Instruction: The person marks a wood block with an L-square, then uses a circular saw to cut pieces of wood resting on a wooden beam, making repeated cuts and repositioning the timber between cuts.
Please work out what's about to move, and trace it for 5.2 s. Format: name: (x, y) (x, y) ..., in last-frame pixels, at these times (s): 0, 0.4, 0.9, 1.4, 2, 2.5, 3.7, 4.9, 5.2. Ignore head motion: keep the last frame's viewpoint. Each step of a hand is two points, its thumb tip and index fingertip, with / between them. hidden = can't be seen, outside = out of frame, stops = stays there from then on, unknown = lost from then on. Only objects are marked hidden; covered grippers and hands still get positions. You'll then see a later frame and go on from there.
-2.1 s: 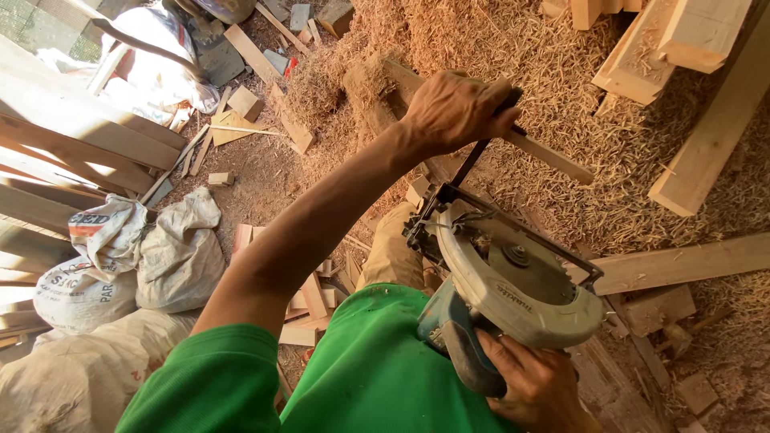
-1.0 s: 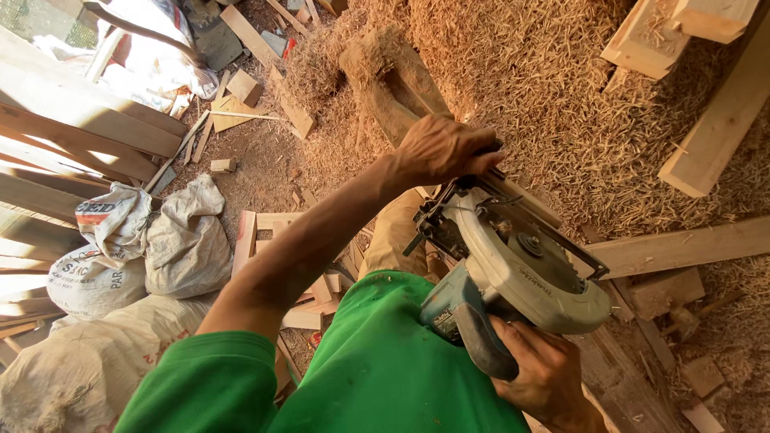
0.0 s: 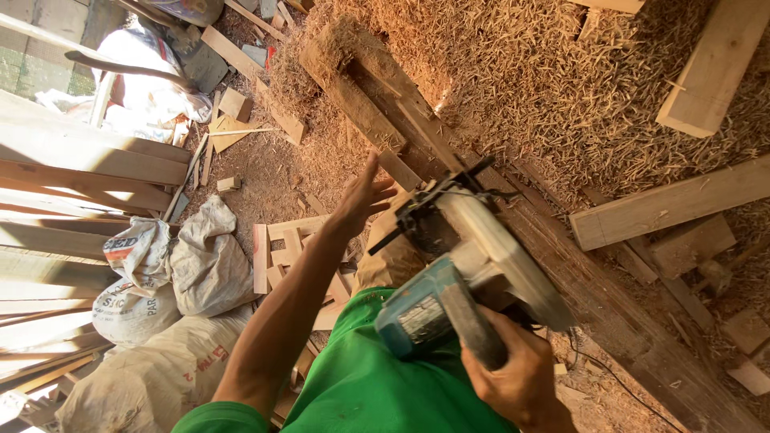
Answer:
Makita circular saw: (469, 274) (439, 260) (433, 250) (434, 251) (425, 250) (422, 244) (426, 241) (421, 244) (422, 248)
saw edge guide with wooden strip: (460, 172) (428, 166) (426, 159) (442, 161) (435, 160) (432, 152) (427, 148) (426, 156) (421, 157)
left hand: (376, 152)/(390, 162) (362, 214)/(367, 234) (360, 210)/(356, 233) (358, 216)/(363, 233) (348, 214)/(353, 232) (346, 208)/(351, 226) (342, 209)/(364, 203) (358, 199)/(353, 213) (356, 198)/(355, 205)
right hand: (465, 341)/(475, 306) (421, 326)/(426, 286) (412, 328)/(418, 276) (421, 327)/(426, 277) (412, 326)/(415, 279) (407, 323)/(413, 273) (405, 312)/(408, 268) (394, 325)/(405, 287) (390, 321)/(403, 276)

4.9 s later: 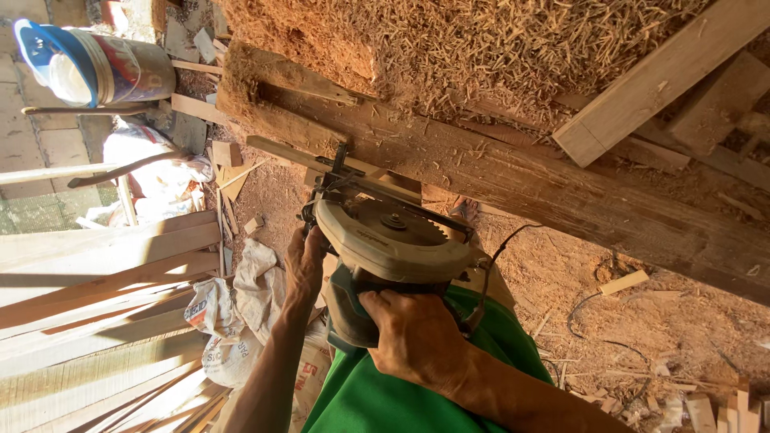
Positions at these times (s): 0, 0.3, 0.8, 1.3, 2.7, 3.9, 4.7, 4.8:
saw edge guide with wooden strip: (336, 170) (332, 173) (326, 176) (323, 180) (324, 177) (321, 182) (323, 175) (322, 173)
right hand: (374, 347)/(370, 307) (370, 345)/(365, 296) (364, 345)/(360, 297) (357, 339)/(356, 301) (358, 339)/(361, 296) (361, 339)/(364, 302) stops

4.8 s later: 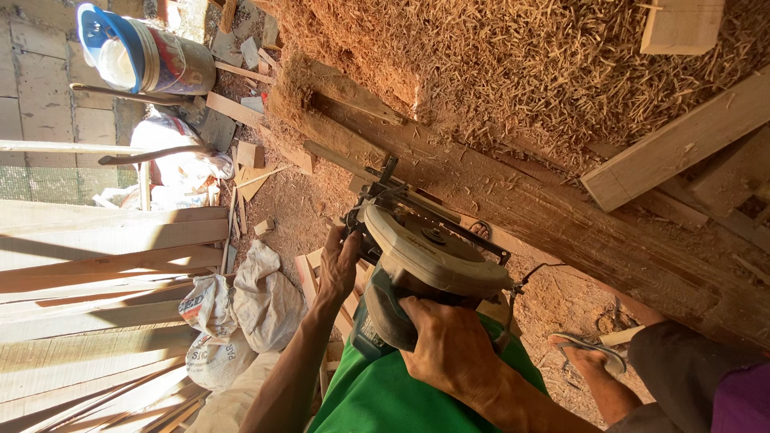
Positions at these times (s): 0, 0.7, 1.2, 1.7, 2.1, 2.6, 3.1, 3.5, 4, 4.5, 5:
Makita circular saw: (427, 259) (416, 258) (414, 255) (435, 270) (463, 278) (460, 278) (461, 277) (456, 279) stops
saw edge guide with wooden strip: (383, 179) (377, 175) (378, 172) (397, 187) (433, 191) (430, 194) (434, 191) (430, 190) stops
left hand: (355, 232)/(357, 236) (347, 228)/(351, 231) (345, 227)/(349, 232) (365, 236)/(368, 237) (405, 256)/(387, 229) (407, 254)/(383, 245) (404, 238)/(385, 263) (372, 243)/(378, 258) (380, 244)/(381, 259) (378, 244)/(381, 257) (376, 255)/(391, 241)
right hand: (400, 347)/(403, 304) (394, 346)/(396, 309) (401, 341)/(398, 305) (416, 354)/(413, 314) (439, 355)/(446, 322) (435, 364)/(442, 327) (432, 355)/(440, 320) (430, 364)/(438, 322) (427, 363)/(434, 321) (426, 364)/(434, 320) (433, 377)/(438, 329)

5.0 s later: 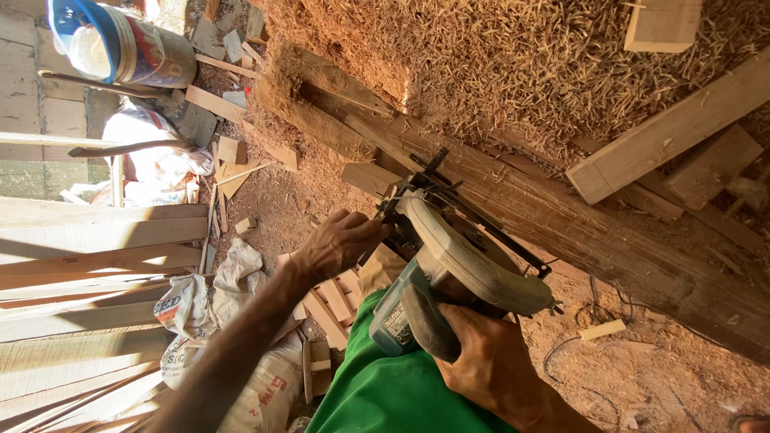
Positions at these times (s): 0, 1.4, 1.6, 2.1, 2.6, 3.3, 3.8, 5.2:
Makita circular saw: (455, 265) (427, 253) (423, 253) (411, 252) (401, 248) (405, 247) (480, 275) (435, 263)
saw edge guide with wooden strip: (426, 173) (388, 171) (387, 168) (376, 165) (366, 162) (371, 162) (454, 184) (398, 170)
left hand: (374, 240)/(390, 225) (358, 225)/(349, 234) (352, 224)/(348, 231) (342, 220)/(347, 222) (332, 221)/(338, 220) (339, 216)/(346, 216) (413, 252)/(399, 228) (354, 235)/(360, 247)
right hand: (435, 355)/(440, 307) (409, 337)/(409, 298) (409, 338)/(406, 293) (398, 337)/(397, 308) (392, 329)/(384, 290) (395, 332)/(389, 287) (455, 359)/(458, 315) (413, 347)/(414, 292)

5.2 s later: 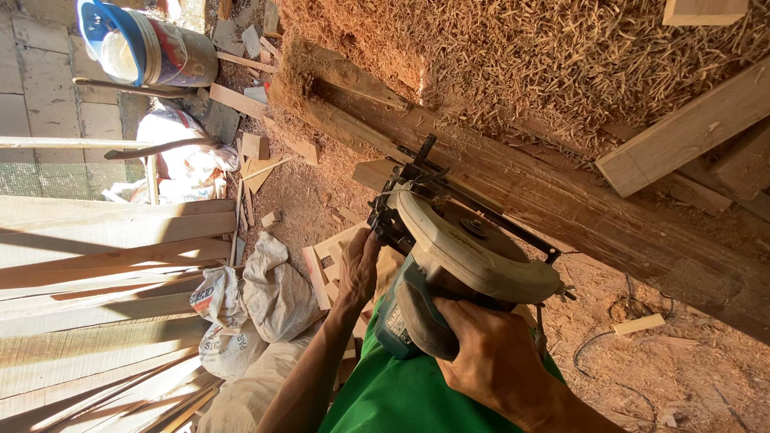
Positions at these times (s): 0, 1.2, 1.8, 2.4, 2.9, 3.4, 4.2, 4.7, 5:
Makita circular saw: (457, 262) (465, 266) (444, 261) (426, 257) (420, 257) (457, 264) stops
saw edge guide with wooden strip: (415, 166) (422, 167) (398, 174) (387, 167) (381, 167) (419, 167) (412, 165) stops
left hand: (372, 233)/(380, 244) (378, 242)/(389, 224) (367, 234)/(359, 224) (358, 230)/(360, 223) (353, 227)/(356, 220) (392, 240)/(369, 239) (367, 244)/(372, 255) stops
right hand: (434, 353)/(435, 296) (445, 369)/(444, 306) (430, 354)/(426, 302) (405, 345)/(401, 312) (404, 346)/(396, 302) (431, 364)/(429, 304) (430, 366)/(427, 303) (431, 365)/(432, 306) (434, 361)/(432, 304)

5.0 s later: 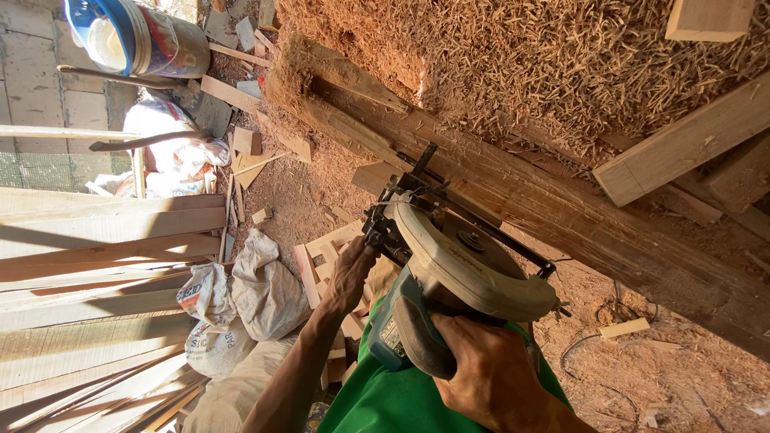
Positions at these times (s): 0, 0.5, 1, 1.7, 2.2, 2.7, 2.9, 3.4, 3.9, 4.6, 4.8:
Makita circular saw: (455, 272) (454, 271) (457, 270) (449, 269) (434, 266) (417, 267) (416, 266) (425, 266) (460, 272) stops
saw edge guide with wooden strip: (416, 171) (417, 172) (420, 171) (406, 180) (396, 178) (390, 177) (388, 175) (396, 180) (429, 176) stops
left hand: (369, 246)/(377, 257) (369, 247)/(373, 259) (375, 237)/(365, 269) (373, 246)/(350, 260) (363, 231)/(365, 231) (350, 229)/(352, 229) (348, 231)/(350, 230) (355, 234)/(356, 233) (389, 254)/(366, 241) (385, 238)/(371, 255) (362, 245)/(369, 248)
right hand: (436, 370)/(435, 312) (434, 377)/(431, 313) (435, 376)/(432, 310) (429, 370)/(428, 313) (416, 368)/(410, 310) (401, 348)/(404, 331) (402, 352)/(403, 331) (416, 355)/(410, 330) (437, 376)/(438, 318) (436, 375)/(438, 318) (432, 374)/(436, 311)

